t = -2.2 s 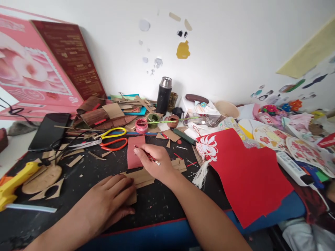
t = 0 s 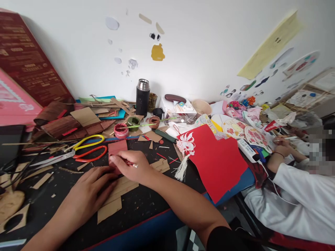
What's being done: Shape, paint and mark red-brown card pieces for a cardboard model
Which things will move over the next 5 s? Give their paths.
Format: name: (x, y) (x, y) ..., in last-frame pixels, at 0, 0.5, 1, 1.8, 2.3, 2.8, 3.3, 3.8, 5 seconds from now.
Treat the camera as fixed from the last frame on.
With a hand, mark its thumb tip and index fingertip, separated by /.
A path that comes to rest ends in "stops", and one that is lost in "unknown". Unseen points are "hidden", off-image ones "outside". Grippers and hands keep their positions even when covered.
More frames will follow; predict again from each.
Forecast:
red pencil: (129, 162) (148, 148) (139, 171) (135, 173) stops
large red sheet: (215, 160) (215, 160) (215, 160) (215, 160) (215, 160) (216, 157) (218, 147) (218, 145) (218, 145)
left hand: (113, 183)/(118, 177) (114, 184)/(118, 178) (114, 184)/(118, 179) (126, 180)/(138, 171) (133, 182)/(140, 175) (127, 184)/(139, 179) (126, 185)/(139, 182) (128, 185)/(140, 180) (129, 185)/(142, 182)
right hand: (108, 159)/(113, 167) (128, 142)/(128, 151) (123, 171)/(127, 173) (145, 171)/(135, 164) (169, 168)/(167, 170) (193, 159)/(185, 164) (204, 142)/(196, 149) (165, 169)/(166, 174) (152, 160)/(150, 161)

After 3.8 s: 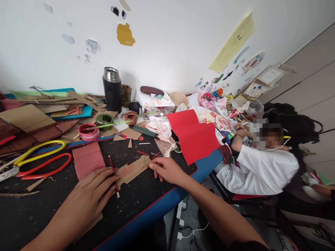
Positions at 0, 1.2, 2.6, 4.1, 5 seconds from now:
red pencil: (114, 177) (114, 177) (126, 165) (125, 149) (122, 153)
left hand: (108, 190)/(122, 181) (109, 191)/(124, 184) (96, 184)/(112, 172) (79, 119)/(82, 121) (84, 112)/(84, 114)
right hand: (148, 166)/(150, 170) (133, 159)/(131, 160) (113, 167)/(104, 168) (111, 149)/(104, 152) (108, 154)/(102, 157)

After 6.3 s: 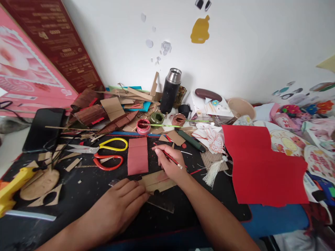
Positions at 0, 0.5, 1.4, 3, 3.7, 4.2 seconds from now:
red pencil: (169, 156) (167, 155) (166, 155) (168, 156) (164, 161) (161, 162)
long brown cardboard offcut: (151, 183) (151, 183) (151, 183) (92, 137) (128, 97) (136, 97)
clear plastic ruler: (144, 197) (147, 197) (132, 159) (100, 126) (121, 94) hidden
left hand: (139, 199)/(151, 196) (140, 193)/(148, 190) (131, 161)/(133, 158) (80, 147)/(62, 133) (119, 98)/(112, 97) (127, 100)/(125, 96)
right hand: (156, 149)/(151, 150) (155, 150)/(150, 151) (155, 151)/(150, 152) (158, 151)/(153, 150) (153, 155)/(149, 156) (151, 158)/(148, 157)

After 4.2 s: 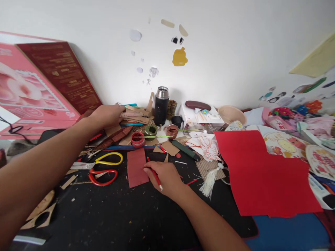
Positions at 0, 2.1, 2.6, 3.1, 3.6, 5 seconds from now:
red pencil: (155, 174) (157, 170) (156, 172) (155, 173) (162, 170) (160, 169)
long brown cardboard offcut: (131, 113) (119, 112) stops
clear plastic ruler: hidden (121, 158) (123, 170) (119, 173) (134, 173) (120, 236)
left hand: (123, 117)/(122, 114) (120, 166)/(118, 167) (126, 178)/(129, 174) (122, 181)/(124, 178) (133, 182)/(132, 169) (119, 205)/(141, 199)

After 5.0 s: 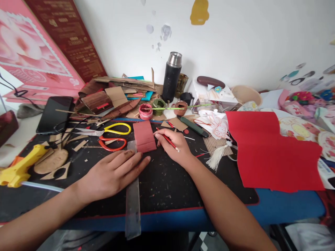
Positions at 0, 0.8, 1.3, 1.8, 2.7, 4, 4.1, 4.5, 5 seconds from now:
red pencil: (169, 140) (167, 143) (166, 143) (166, 145) (165, 146) (163, 149) (163, 150) (163, 148) (164, 146)
red-brown painted card piece: (144, 136) (144, 136) (144, 136) (144, 136) (142, 134) (137, 129) (137, 129) (138, 131) (139, 136)
clear plastic ruler: (133, 190) (126, 158) (127, 159) (133, 162) (142, 167) stops
left hand: (129, 168)/(151, 163) (138, 157)/(137, 154) (136, 155)/(137, 150) unknown
right hand: (156, 135)/(153, 137) (154, 137)/(151, 139) (154, 138)/(151, 139) (154, 139)/(150, 140) (153, 141)/(150, 141) stops

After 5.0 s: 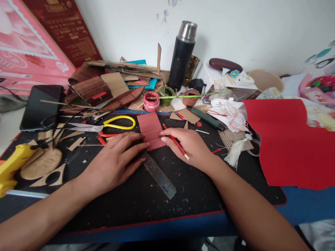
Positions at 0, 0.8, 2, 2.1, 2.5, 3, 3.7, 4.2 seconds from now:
red pencil: (176, 142) (176, 143) (184, 135) (187, 131) (181, 137) (178, 138) stops
red-brown painted card piece: (152, 131) (152, 132) (167, 136) stops
clear plastic ruler: (154, 170) (154, 162) (154, 157) (158, 152) (163, 142) (164, 143) (156, 147) (153, 148)
left hand: (142, 156)/(149, 146) (145, 163)/(150, 159) (149, 161)/(142, 153) (151, 156)/(144, 150) (165, 144)/(160, 140) (165, 149)/(168, 136) (129, 141)/(133, 137) (146, 160)/(143, 145)
right hand: (163, 138)/(158, 137) (163, 138)/(158, 137) (170, 128)/(164, 129) (174, 124)/(168, 125) (169, 129)/(164, 129) (167, 131)/(162, 128) (167, 133)/(162, 131) (165, 135)/(162, 132)

